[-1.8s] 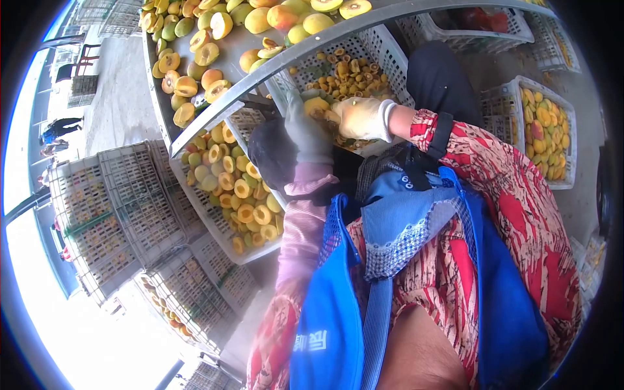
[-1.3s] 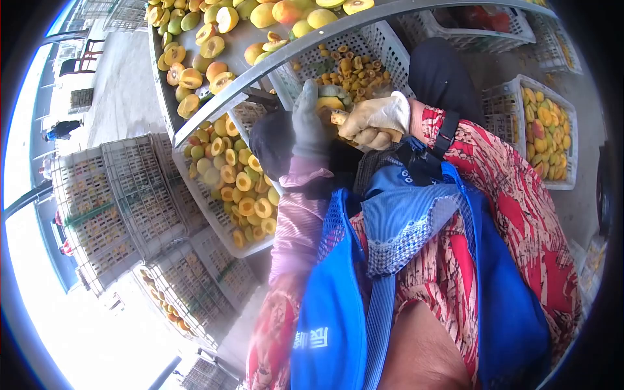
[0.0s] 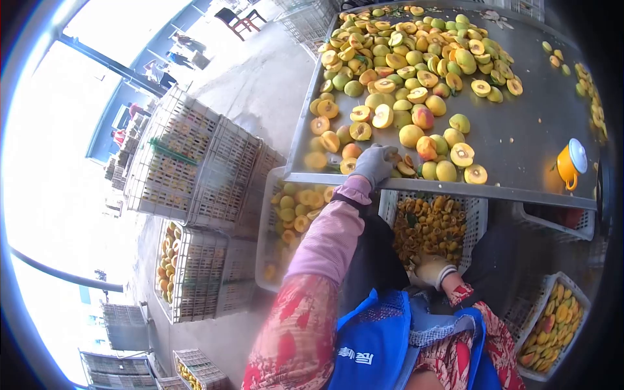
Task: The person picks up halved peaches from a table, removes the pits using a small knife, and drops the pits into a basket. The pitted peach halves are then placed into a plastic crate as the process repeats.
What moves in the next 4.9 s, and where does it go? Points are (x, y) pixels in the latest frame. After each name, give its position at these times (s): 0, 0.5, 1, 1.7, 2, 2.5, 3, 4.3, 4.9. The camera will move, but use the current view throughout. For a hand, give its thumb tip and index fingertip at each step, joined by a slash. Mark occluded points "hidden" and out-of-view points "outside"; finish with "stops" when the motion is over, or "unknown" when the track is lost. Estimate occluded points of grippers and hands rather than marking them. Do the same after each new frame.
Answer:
small metal pitting knife: hidden hidden (402, 227) (408, 234) (407, 233) (412, 241) (411, 243) (420, 247) (415, 241)
yellow-orange peach half: hidden (394, 149) (394, 221) (403, 228) (403, 228) (407, 234) stops
left hand: (393, 161)/(394, 152) (399, 142)/(392, 139) (378, 198)/(399, 196) (392, 201)/(408, 204) (389, 206)/(403, 205) (402, 203)/(417, 214) (401, 207)/(411, 212) (402, 210)/(414, 213) (394, 208)/(414, 219)
right hand: (414, 272)/(414, 262) (416, 282)/(418, 277) (400, 254)/(408, 242) (404, 251)/(413, 244) (407, 248)/(409, 243) (407, 253)/(413, 248) (409, 257)/(409, 262) (424, 263)/(429, 270) (420, 249)/(423, 245)

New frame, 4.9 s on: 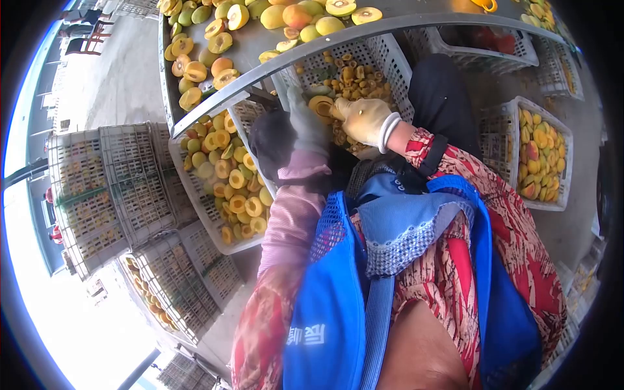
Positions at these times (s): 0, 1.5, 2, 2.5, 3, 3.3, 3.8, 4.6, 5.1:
small metal pitting knife: (333, 110) (314, 53) (341, 80) (324, 105) (335, 109) (335, 113) (339, 117) hidden hidden
yellow-green peach half: (226, 79) (251, 62) (311, 99) (313, 100) (323, 100) (325, 104) (330, 105) hidden hidden
left hand: (289, 89)/(319, 89) (250, 55)/(244, 53) (296, 92)/(310, 86) (284, 91)/(306, 82) (302, 81)/(321, 81) (311, 82)/(323, 84) (322, 84)/(328, 89) (232, 101)/(223, 97) (233, 52)/(216, 56)
right hand: (343, 116)/(346, 111) (314, 70)/(309, 73) (334, 103)/(342, 98) (325, 119)/(334, 111) (332, 114)/(339, 114) (338, 124)/(346, 121) (348, 137)/(358, 138) (366, 153)/(361, 154) (359, 144)/(360, 140)

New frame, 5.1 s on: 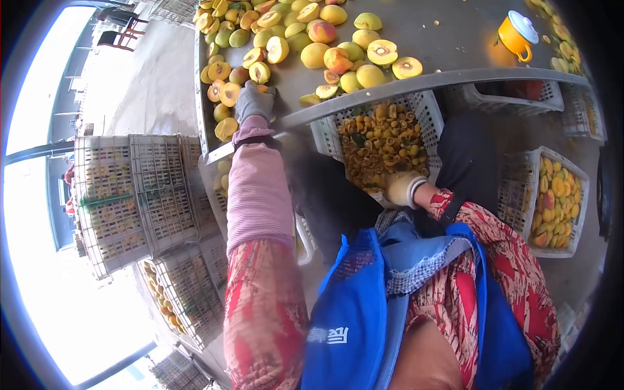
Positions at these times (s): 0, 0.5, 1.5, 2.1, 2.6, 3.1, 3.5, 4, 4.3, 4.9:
small metal pitting knife: hidden (350, 154) (356, 155) (363, 154) (360, 165) (370, 168) (382, 164) (373, 151) (377, 139) (400, 121)
orange peach half: (261, 89) (331, 144) (348, 144) (353, 142) (354, 149) (366, 150) hidden hidden hidden hidden
red-blushed peach half: (337, 59) (337, 59) (337, 59) (337, 59) (337, 59) (337, 59) (337, 59) (342, 53) (331, 110) (377, 139)
left hand: (272, 87)/(255, 88) (311, 132)/(319, 124) (329, 127)/(335, 122) (331, 127)/(339, 120) (334, 130)/(343, 128) (352, 133)/(360, 127) (261, 149)/(256, 147) (349, 59)/(337, 40) (314, 109)/(323, 89) (367, 130)/(360, 114)
right hand: (386, 193)/(387, 187) (353, 175)/(360, 163) (357, 167)/(363, 159) (366, 172)/(368, 169) (359, 175)/(368, 180) (378, 179)/(389, 189) (380, 179)/(384, 182) (376, 166)/(379, 168) (373, 149)/(372, 155) (390, 134)/(388, 138)

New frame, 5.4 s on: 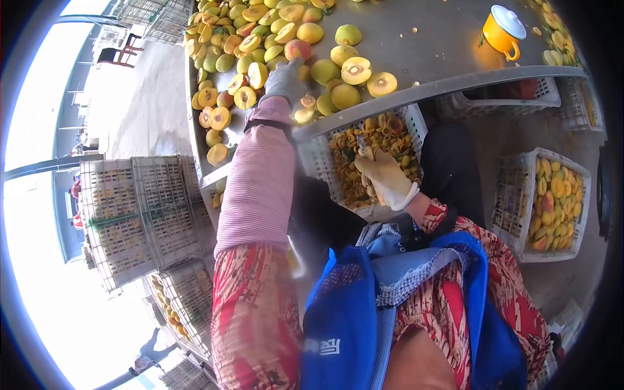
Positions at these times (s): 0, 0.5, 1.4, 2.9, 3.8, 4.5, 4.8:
small metal pitting knife: (364, 149) (337, 166) (352, 167) (349, 188) (346, 196) (367, 185) (361, 185)
large yellow peach half: (300, 72) (317, 162) (333, 158) (344, 175) (343, 185) (274, 196) hidden
left hand: (304, 85)/(298, 61) (305, 156)/(307, 142) (323, 162)/(330, 150) (340, 166)/(339, 157) (352, 183)/(348, 169) (253, 184)/(261, 176) (252, 145)/(243, 136)
right hand: (358, 161)/(359, 167) (339, 189)/(346, 176) (354, 188)/(362, 180) (348, 202)/(356, 207) (350, 207)/(356, 216) (373, 197)/(371, 189) (383, 217)/(381, 212)

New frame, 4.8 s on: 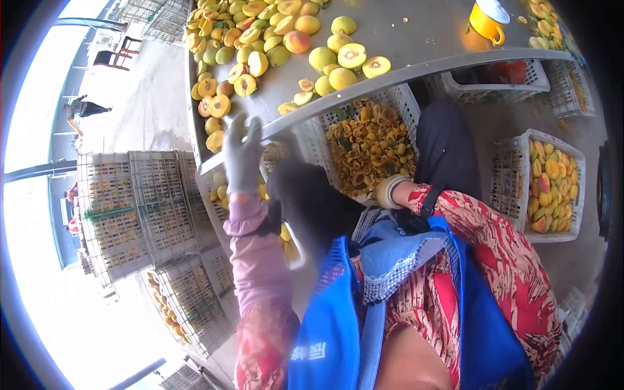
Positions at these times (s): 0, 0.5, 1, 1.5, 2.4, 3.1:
small metal pitting knife: (358, 166) (347, 161) (331, 156) (324, 153) (326, 152) (333, 134)
greenish peach half: (323, 58) (315, 61) (298, 143) (316, 147) (315, 147) (322, 148)
left hand: (253, 123)/(244, 116) (321, 64)/(310, 51) (298, 137)/(293, 127) (292, 139)/(299, 128) (286, 142)/(302, 132) (323, 139)/(321, 133)
right hand: (381, 202)/(379, 197) (365, 176)/(368, 169) (340, 175)/(344, 171) (325, 167)/(337, 157) (333, 164)/(337, 156) (338, 154)/(343, 144)

